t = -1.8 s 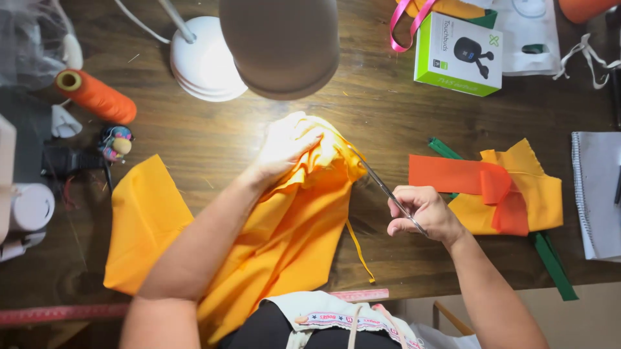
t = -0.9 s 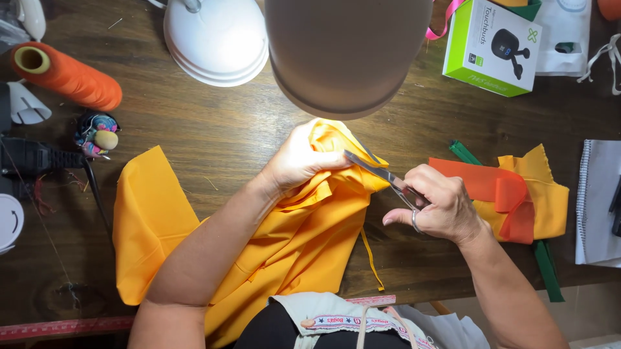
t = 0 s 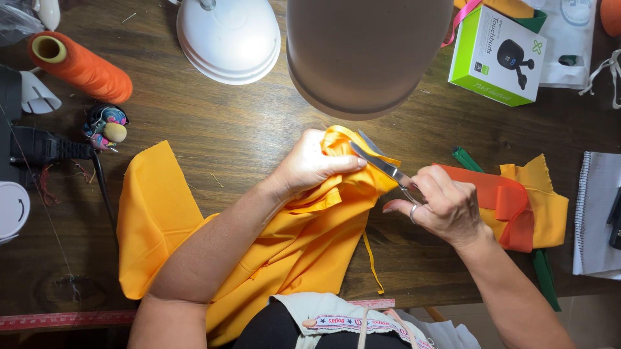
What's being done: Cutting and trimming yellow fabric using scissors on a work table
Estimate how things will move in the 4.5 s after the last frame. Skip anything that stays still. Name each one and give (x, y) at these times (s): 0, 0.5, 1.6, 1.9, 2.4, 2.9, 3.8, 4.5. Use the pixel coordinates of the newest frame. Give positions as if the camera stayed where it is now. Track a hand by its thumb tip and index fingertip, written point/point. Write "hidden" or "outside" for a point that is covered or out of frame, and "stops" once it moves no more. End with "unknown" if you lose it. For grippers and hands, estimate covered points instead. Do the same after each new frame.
metal scissors: (400, 176) (396, 172) (397, 172) (400, 172) (452, 189) (439, 162) (449, 204) (429, 170)
large yellow fabric garment: (286, 242) (285, 243) (285, 243) (286, 242) (281, 249) (289, 262) (302, 279) (300, 243)
trimmed yellow fabric strip: hidden hidden hidden hidden (391, 151) (386, 152) (389, 180) (379, 157)
left hand: (366, 163)/(360, 152) (365, 165)/(363, 154) (363, 168)/(361, 156) (364, 163)/(362, 155) (352, 158)/(352, 159) (386, 187)/(364, 188) (368, 175)/(356, 204) (363, 173)/(366, 165)
right hand: (385, 204)/(412, 187) (385, 186)/(410, 177) (398, 175)/(414, 175) (397, 178)/(416, 176) (455, 254)/(454, 233) (388, 191)/(411, 191) (405, 229)/(423, 231) (395, 194)/(408, 184)

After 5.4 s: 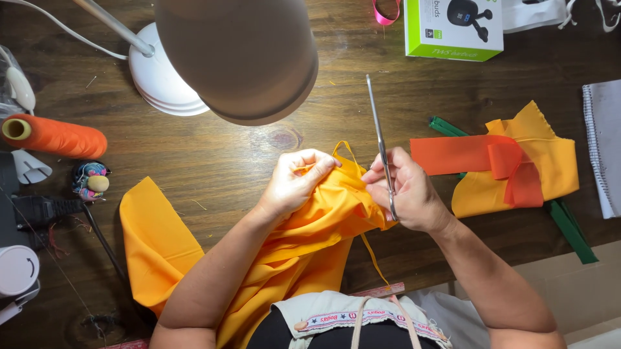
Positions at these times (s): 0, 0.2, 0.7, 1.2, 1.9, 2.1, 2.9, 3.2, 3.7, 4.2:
metal scissors: (382, 150) (392, 152) (431, 194) (412, 211) (395, 195) (398, 196) (407, 200) (399, 197) stops
left hand: (334, 157)/(336, 161) (324, 151)/(320, 171) (341, 178)/(327, 180) (343, 179)/(333, 182) (335, 173)/(338, 182) (333, 177)/(335, 179) (338, 185)/(342, 183) (333, 189)/(343, 185) (341, 192)/(351, 187) (338, 194)/(346, 188)
right hand: (368, 189)/(375, 168) (374, 194)/(381, 171) (436, 250)/(430, 198) (425, 260)/(415, 212) (407, 247)/(405, 204) (411, 244)/(406, 201) (419, 234)/(418, 200) (411, 246)/(408, 198) (404, 245)/(400, 194) (406, 226)/(404, 192)

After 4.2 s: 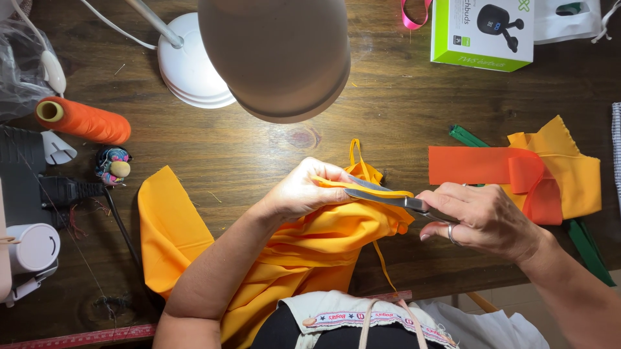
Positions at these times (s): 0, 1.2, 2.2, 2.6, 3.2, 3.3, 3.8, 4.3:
metal scissors: (411, 204) (405, 204) (404, 203) (402, 203) (444, 153) (405, 177) (402, 189) (604, 156)
large yellow fabric garment: (301, 252) (297, 255) (299, 254) (297, 255) (298, 255) (298, 255) (293, 263) (294, 277)
trimmed yellow fabric strip: (356, 142) (356, 141) (360, 143) (360, 144) (358, 146) (358, 146) (368, 162) (477, 167)
left hand: (354, 196)/(362, 191) (348, 176)/(369, 185) (359, 199)/(360, 153) (361, 202)/(361, 153) (351, 240)/(352, 207) (347, 243)/(356, 220) (350, 262)/(347, 262) (344, 219)/(334, 214)
right hand: (420, 234)/(422, 199) (418, 247)/(416, 209) (414, 252)/(412, 206) (411, 246)/(410, 205) (411, 197)/(429, 170) (380, 212)/(394, 188) (374, 226)/(393, 202) (564, 139)/(598, 149)

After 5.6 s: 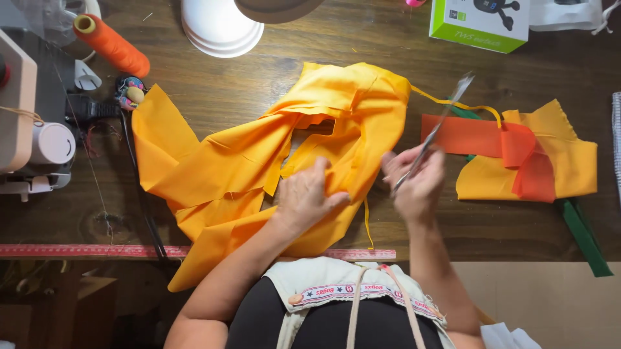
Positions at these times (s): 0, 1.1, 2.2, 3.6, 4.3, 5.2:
metal scissors: (429, 141) (406, 124) (452, 171) (450, 155) (439, 158) (474, 159)
large yellow fabric garment: (277, 174) (269, 172) (281, 170) (280, 174) (288, 178) (289, 182)
left hand: (347, 198)/(328, 169) (359, 166)/(349, 129) (367, 156)/(365, 157) (379, 130)/(392, 120) (387, 131)/(395, 134) (372, 138)/(363, 131)
right hand: (382, 150)/(398, 158) (372, 169)/(391, 144) (389, 199)/(425, 186) (402, 179)/(421, 169) (399, 187)/(418, 175) (421, 193)/(442, 183)

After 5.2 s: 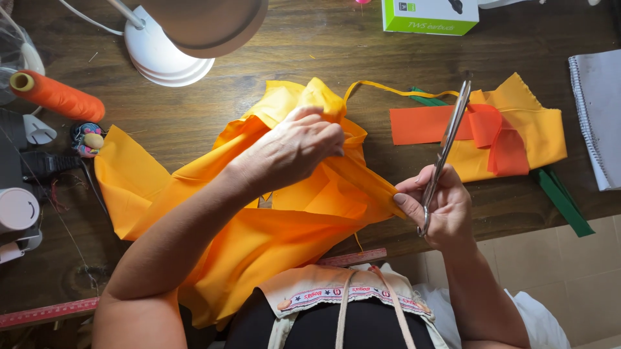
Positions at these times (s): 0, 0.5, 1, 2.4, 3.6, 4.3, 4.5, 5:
metal scissors: (443, 155) (443, 152) (404, 137) (371, 123) (382, 129) (379, 181) (373, 178) (378, 179)
left hand: (341, 152)/(331, 147) (307, 145)/(305, 143) (311, 147)/(312, 147) (331, 176)/(326, 162) (325, 163)/(321, 157) (328, 165)/(331, 165) stops
right hand: (399, 196)/(417, 182) (404, 194)/(421, 179) (370, 182)/(387, 159) (347, 168)/(361, 147) (355, 176)/(370, 152) (396, 235)/(385, 182) (388, 228)/(377, 176) (389, 220)/(388, 183)

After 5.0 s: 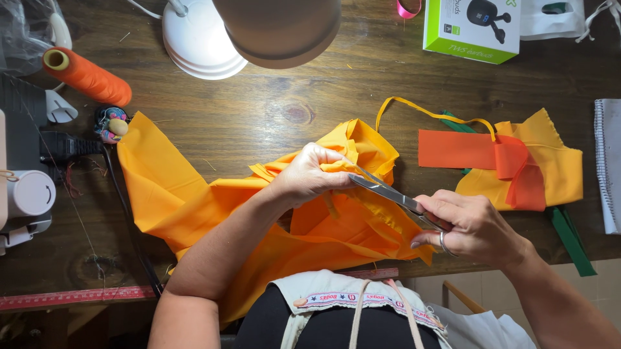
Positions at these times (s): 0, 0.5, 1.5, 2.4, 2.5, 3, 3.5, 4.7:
metal scissors: (408, 203) (408, 203) (404, 199) (465, 142) (430, 143) (412, 154) (414, 191) (439, 194)
large yellow fabric garment: (286, 218) (288, 215) (289, 215) (287, 216) (288, 217) (288, 225) (289, 230) (291, 231)
left hand: (356, 180)/(360, 180) (353, 182)/(365, 177) (362, 190)/(365, 182) (372, 180)/(371, 173) (366, 182)/(368, 173) (345, 194)/(345, 191) (319, 177)/(320, 179) (286, 195)/(286, 194)
right hand: (414, 245)/(418, 209) (413, 258)/(419, 212) (406, 239)/(408, 205) (425, 179)/(433, 155) (382, 201)/(403, 164) (383, 198)/(398, 174) (385, 223)/(395, 209) (410, 227)/(424, 211)

